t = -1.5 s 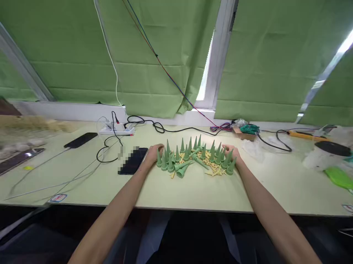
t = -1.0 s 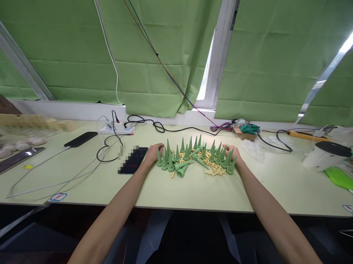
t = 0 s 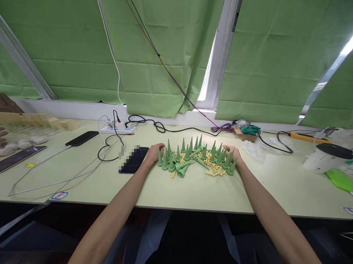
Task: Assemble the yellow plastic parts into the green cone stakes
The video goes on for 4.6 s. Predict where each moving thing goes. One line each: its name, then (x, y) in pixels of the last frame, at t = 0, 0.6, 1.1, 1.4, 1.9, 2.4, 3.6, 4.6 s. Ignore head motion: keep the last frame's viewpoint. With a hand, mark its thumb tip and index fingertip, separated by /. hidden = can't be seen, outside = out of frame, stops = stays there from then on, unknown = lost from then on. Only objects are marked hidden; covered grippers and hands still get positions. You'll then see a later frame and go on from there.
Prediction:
green plastic cone stake: (183, 172) (183, 172) (183, 172) (184, 170) (186, 170) (190, 163) (198, 160) (194, 161)
left hand: (164, 149)/(166, 147) (163, 144)/(164, 144) (171, 170)/(176, 167) (183, 175)/(182, 170) (185, 176)/(184, 169) (190, 169)/(188, 164) (199, 165)/(196, 169) (196, 164)/(189, 168)
right hand: (224, 150)/(222, 147) (227, 145)/(225, 144) (231, 137)/(229, 133) (197, 161)/(194, 163) (194, 164)/(191, 163) (200, 155)/(198, 150) (203, 155)/(204, 144) (209, 171)/(208, 172)

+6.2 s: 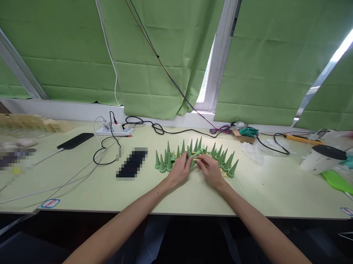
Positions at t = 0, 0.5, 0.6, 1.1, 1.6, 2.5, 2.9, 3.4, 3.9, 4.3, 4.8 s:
left hand: (192, 157)/(189, 162) (194, 158)/(189, 163) (194, 158)/(189, 163) (196, 161)/(190, 165) (195, 165)/(193, 168) (197, 162)/(194, 163) (197, 166)/(195, 167) (196, 167)/(194, 171) (196, 164)/(195, 167) (196, 167)/(195, 171) (197, 164)/(200, 160)
right hand: (198, 160)/(195, 161) (197, 162)/(196, 165) (197, 162)/(196, 165) (198, 162)/(196, 165) (198, 161)/(198, 166) (196, 162)/(195, 164) (196, 162)/(197, 167) (196, 162)/(198, 167) (198, 159)/(202, 168) stops

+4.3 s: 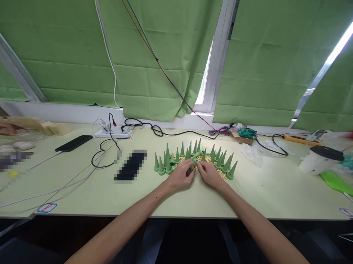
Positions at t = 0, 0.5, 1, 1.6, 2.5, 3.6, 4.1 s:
left hand: (196, 169)/(194, 173) (196, 166)/(199, 162) (193, 160)/(191, 173) (198, 166)/(193, 171) (190, 157)/(195, 174) (199, 171)/(194, 170) (198, 170)/(198, 167)
right hand: (197, 163)/(203, 171) (199, 159)/(204, 169) (202, 157)/(205, 166) (201, 158)/(205, 170) (202, 159)/(203, 169) (199, 160)/(205, 169) (198, 160)/(203, 169)

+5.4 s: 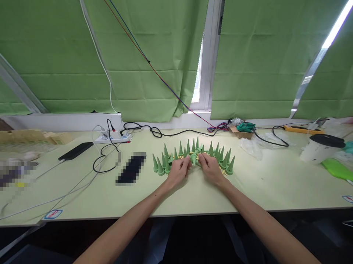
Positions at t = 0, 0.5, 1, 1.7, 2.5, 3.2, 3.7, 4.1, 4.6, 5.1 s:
green plastic cone stake: (194, 158) (195, 167) (195, 165) (191, 160) (194, 160) (193, 163) (195, 160) (197, 167) (196, 164) (195, 162)
left hand: (189, 157)/(189, 170) (193, 160)/(189, 171) (195, 163)/(191, 167) (187, 155)/(192, 176) (198, 168)/(194, 170) (195, 166)/(197, 163) (191, 159)/(192, 170) (195, 160)/(193, 169) (197, 164)/(196, 161) (196, 166)/(198, 159)

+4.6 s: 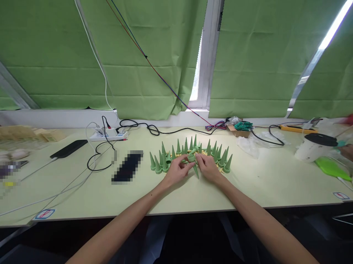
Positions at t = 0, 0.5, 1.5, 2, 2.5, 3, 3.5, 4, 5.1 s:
green plastic cone stake: (194, 163) (193, 160) (193, 164) (190, 160) (190, 160) (193, 156) (195, 163) (192, 163) (193, 157)
left hand: (195, 163)/(194, 159) (193, 164)/(196, 158) (193, 157)/(194, 170) (195, 163)/(196, 163) (195, 164)/(190, 167) (191, 158)/(189, 162) (194, 158)/(195, 165) (195, 163)/(192, 158) (193, 159)/(192, 166)

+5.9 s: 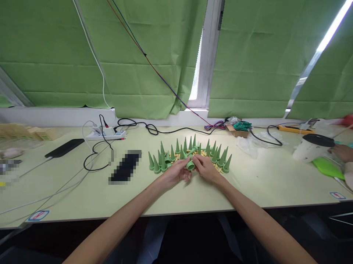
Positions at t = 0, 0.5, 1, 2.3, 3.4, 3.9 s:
green plastic cone stake: (190, 165) (189, 161) (190, 163) (193, 158) (192, 162) (193, 162)
left hand: (192, 158)/(194, 164) (193, 160)/(191, 165) (196, 165)/(197, 164) (191, 156)/(192, 168) (195, 165)/(192, 163) (194, 166)/(193, 162)

